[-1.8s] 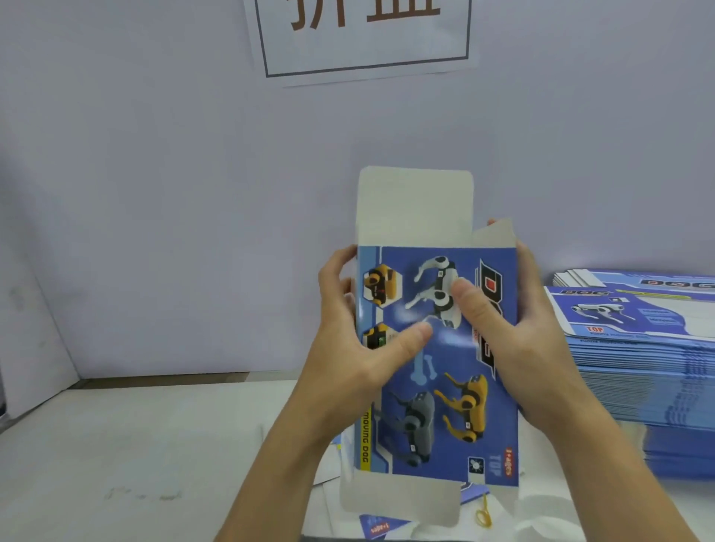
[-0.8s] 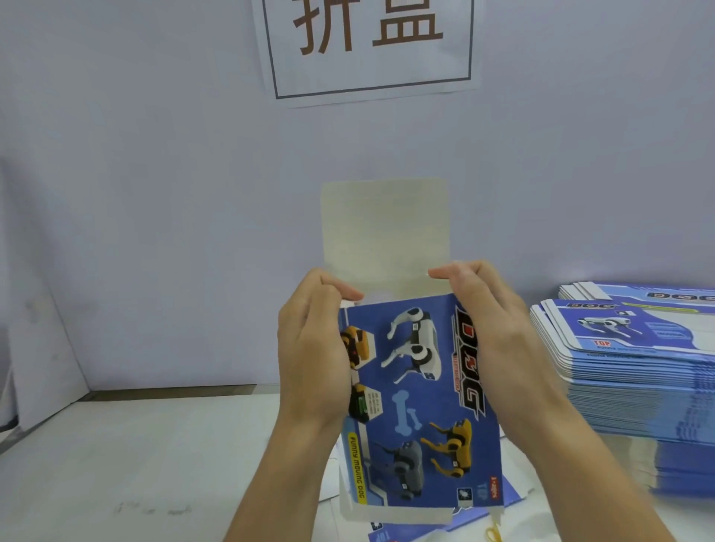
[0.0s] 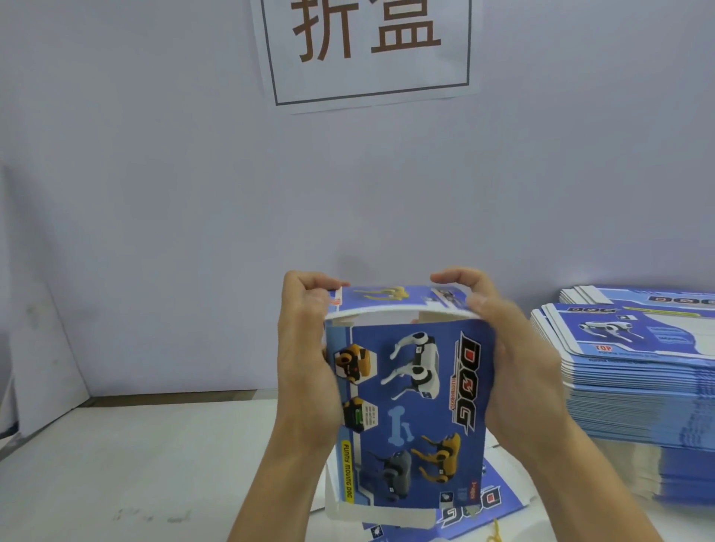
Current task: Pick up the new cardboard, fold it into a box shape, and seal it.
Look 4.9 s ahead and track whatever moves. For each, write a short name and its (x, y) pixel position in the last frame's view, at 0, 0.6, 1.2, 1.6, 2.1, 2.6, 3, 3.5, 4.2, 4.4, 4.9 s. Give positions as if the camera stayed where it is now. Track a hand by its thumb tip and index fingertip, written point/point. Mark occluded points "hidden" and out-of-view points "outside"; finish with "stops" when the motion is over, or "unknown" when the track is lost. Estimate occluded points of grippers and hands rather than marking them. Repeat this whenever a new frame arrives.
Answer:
blue robot dog toy box: (409, 402) (413, 393) (420, 396) (414, 395) (420, 396) (424, 393) (412, 389) (297, 303) (413, 350) (388, 423) (394, 434)
left hand: (334, 294)/(348, 294) (373, 324)/(371, 287) (378, 288)/(373, 285) (386, 306)/(385, 289) (403, 342)/(397, 305) (404, 327)/(405, 314) (396, 313)/(385, 298) (212, 313)/(236, 332) (356, 323)/(324, 293) (368, 334)/(336, 282) (377, 339)/(359, 339)
right hand: (446, 292)/(420, 295) (442, 317)/(434, 288) (464, 294)/(441, 291) (457, 306)/(439, 299) (462, 308)/(445, 302) (468, 331)/(446, 321) (443, 313)/(449, 275) (426, 305)/(412, 336) (456, 327)/(515, 275) (392, 377)/(438, 285) (409, 370)/(408, 332)

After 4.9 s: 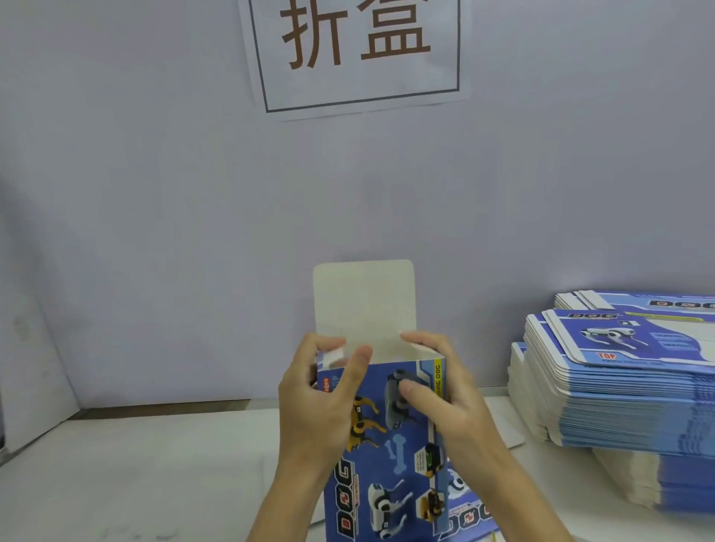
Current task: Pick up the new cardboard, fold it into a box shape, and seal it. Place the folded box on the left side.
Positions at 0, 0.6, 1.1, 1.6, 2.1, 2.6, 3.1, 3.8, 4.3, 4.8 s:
blue robot dog toy box: (385, 447) (385, 459) (384, 452) (380, 448) (375, 447) (376, 449) (379, 438) (40, 261) (56, 423) (131, 478)
blue robot dog toy box: (460, 503) (460, 503) (460, 503) (460, 503) (460, 503) (460, 503) (460, 503) (460, 503) (460, 503) (408, 477)
left hand: (368, 348)/(351, 348) (340, 357)/(344, 321) (335, 356)/(339, 355) (350, 372)/(355, 357) (342, 377)/(339, 349) (346, 355)/(339, 350) (386, 474)/(367, 387) (277, 349)/(263, 337) (433, 503)/(430, 475) (365, 457)/(323, 426)
right hand: (402, 380)/(400, 341) (412, 356)/(404, 327) (394, 358)/(391, 357) (402, 354)/(396, 359) (399, 376)/(396, 346) (404, 358)/(397, 351) (495, 334)/(469, 324) (453, 384)/(434, 383) (447, 396)/(432, 387) (448, 451)/(466, 434)

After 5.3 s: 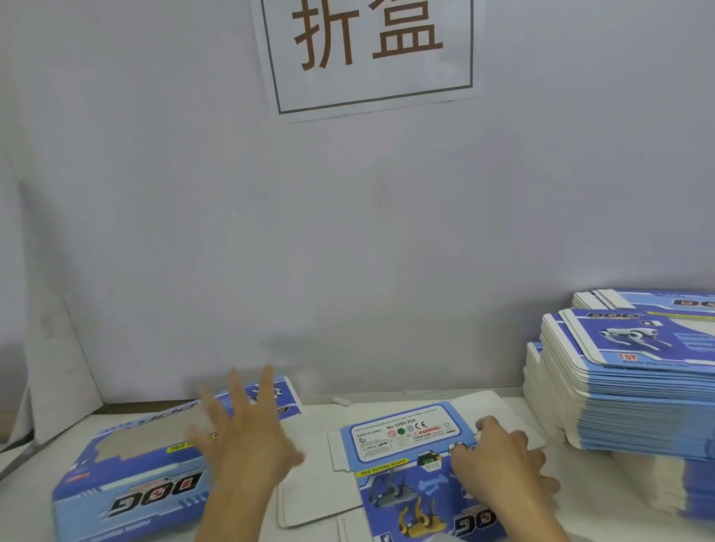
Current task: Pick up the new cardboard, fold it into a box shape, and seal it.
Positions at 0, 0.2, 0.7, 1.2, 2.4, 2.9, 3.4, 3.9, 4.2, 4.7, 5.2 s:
blue robot dog toy box: (145, 475) (151, 466) (372, 434) (379, 426) outside hidden hidden hidden hidden hidden hidden
blue robot dog toy box: (419, 478) (422, 475) (463, 498) (463, 498) (424, 461) (418, 422) (394, 396) (435, 411) (432, 471) (396, 522) (405, 525)
left hand: (296, 443)/(265, 364) (252, 421)/(261, 375) (300, 305)/(319, 301) (335, 441)/(345, 405) (422, 516)/(424, 471) (396, 424)/(393, 438) (362, 384)/(373, 386) (430, 444)/(449, 431) (404, 468)/(407, 456) (315, 465)/(327, 475) (338, 475)/(339, 475)
right hand: (463, 442)/(477, 425) (460, 429)/(472, 409) (382, 451)/(381, 360) (516, 358)/(471, 350) (468, 386)/(447, 383) (476, 357)/(455, 348) (460, 386)/(451, 411) (450, 403)/(432, 430) (477, 502)/(459, 483) (469, 476)/(452, 465) (480, 478)/(469, 471)

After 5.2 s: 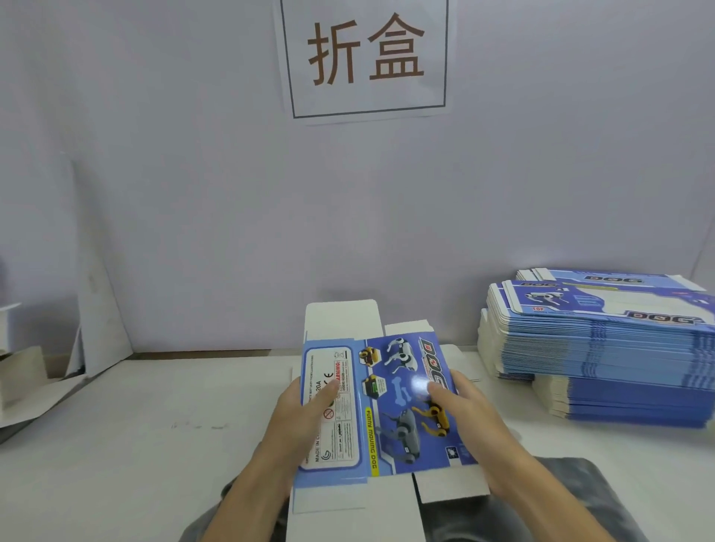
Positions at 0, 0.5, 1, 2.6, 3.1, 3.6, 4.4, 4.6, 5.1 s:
blue robot dog toy box: (378, 405) (377, 412) (379, 404) hidden (314, 388) (389, 360) (376, 290) (374, 294) (406, 328)
left hand: (335, 375)/(335, 379) (345, 382)/(335, 381) (352, 379)/(338, 376) unknown
right hand: (428, 377)/(422, 376) (419, 384)/(415, 380) (417, 390)/(421, 380) unknown

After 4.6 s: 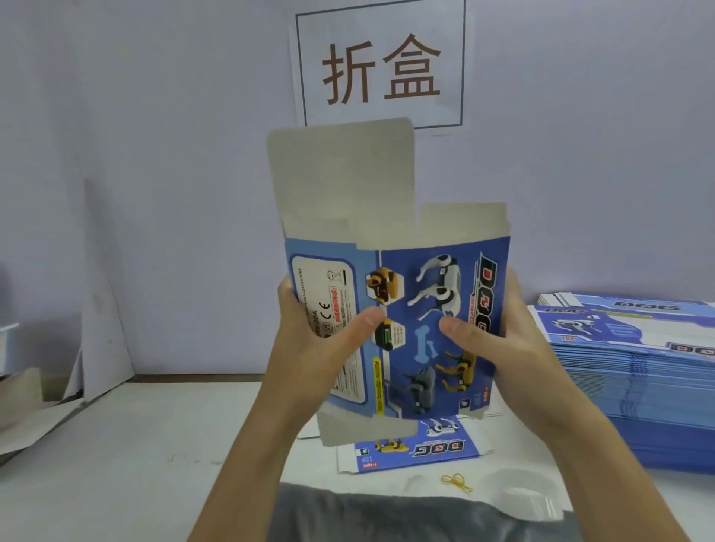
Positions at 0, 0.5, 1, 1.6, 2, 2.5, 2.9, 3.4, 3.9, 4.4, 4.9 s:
blue robot dog toy box: (393, 324) (431, 364) (391, 353) (408, 383) (405, 399) (402, 386) (406, 391) (403, 394) (416, 392) (419, 394) (431, 389)
left hand: (386, 304)/(333, 271) (403, 337)/(394, 293) (388, 291)/(324, 219) (361, 259)/(353, 310) (341, 284)/(325, 235) (358, 296)/(351, 284) (374, 326)/(367, 294) (376, 283)/(367, 288) (388, 324)/(398, 308) (410, 307)/(406, 299) (436, 337)/(434, 318)
right hand: (433, 320)/(453, 261) (470, 320)/(478, 238) (403, 324)/(467, 213) (453, 272)/(428, 294) (445, 302)/(429, 246) (437, 295)/(426, 296) (432, 331)/(412, 288) (438, 292)/(416, 292) (447, 325)/(438, 322) (448, 319)/(441, 316) (468, 329)/(452, 321)

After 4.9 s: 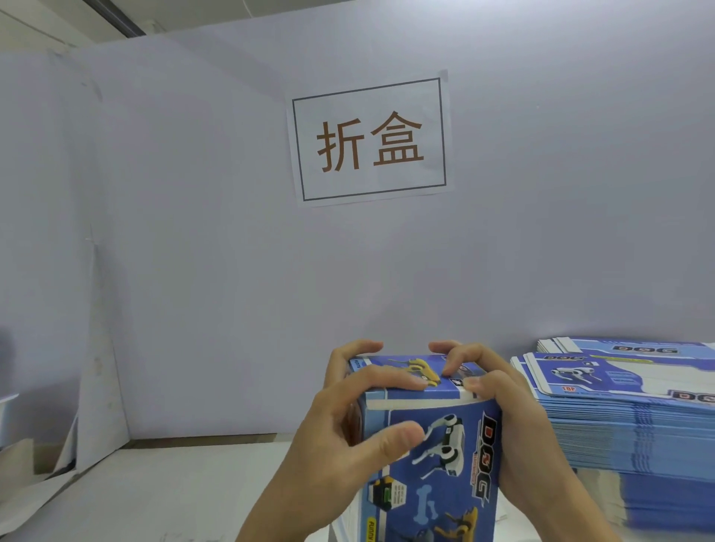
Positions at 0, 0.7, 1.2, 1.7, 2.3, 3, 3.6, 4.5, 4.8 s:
blue robot dog toy box: (427, 460) (422, 465) (311, 365) (403, 337) (397, 493) (398, 505) (396, 498) stops
left hand: (426, 408)/(425, 386) (392, 406)/(408, 386) (241, 357)/(221, 346) (387, 406)/(366, 384) (374, 399)/(334, 353) (340, 389)/(317, 352) (354, 422)/(358, 401) (355, 412)/(351, 405) (355, 423)/(347, 397)
right hand: (460, 393)/(446, 383) (441, 402)/(431, 396) (428, 363)/(422, 355) (436, 355)/(455, 341) (403, 394)/(419, 337) (416, 400)/(414, 361) (415, 411)/(407, 394) (401, 403)/(399, 402) (412, 416)/(405, 400)

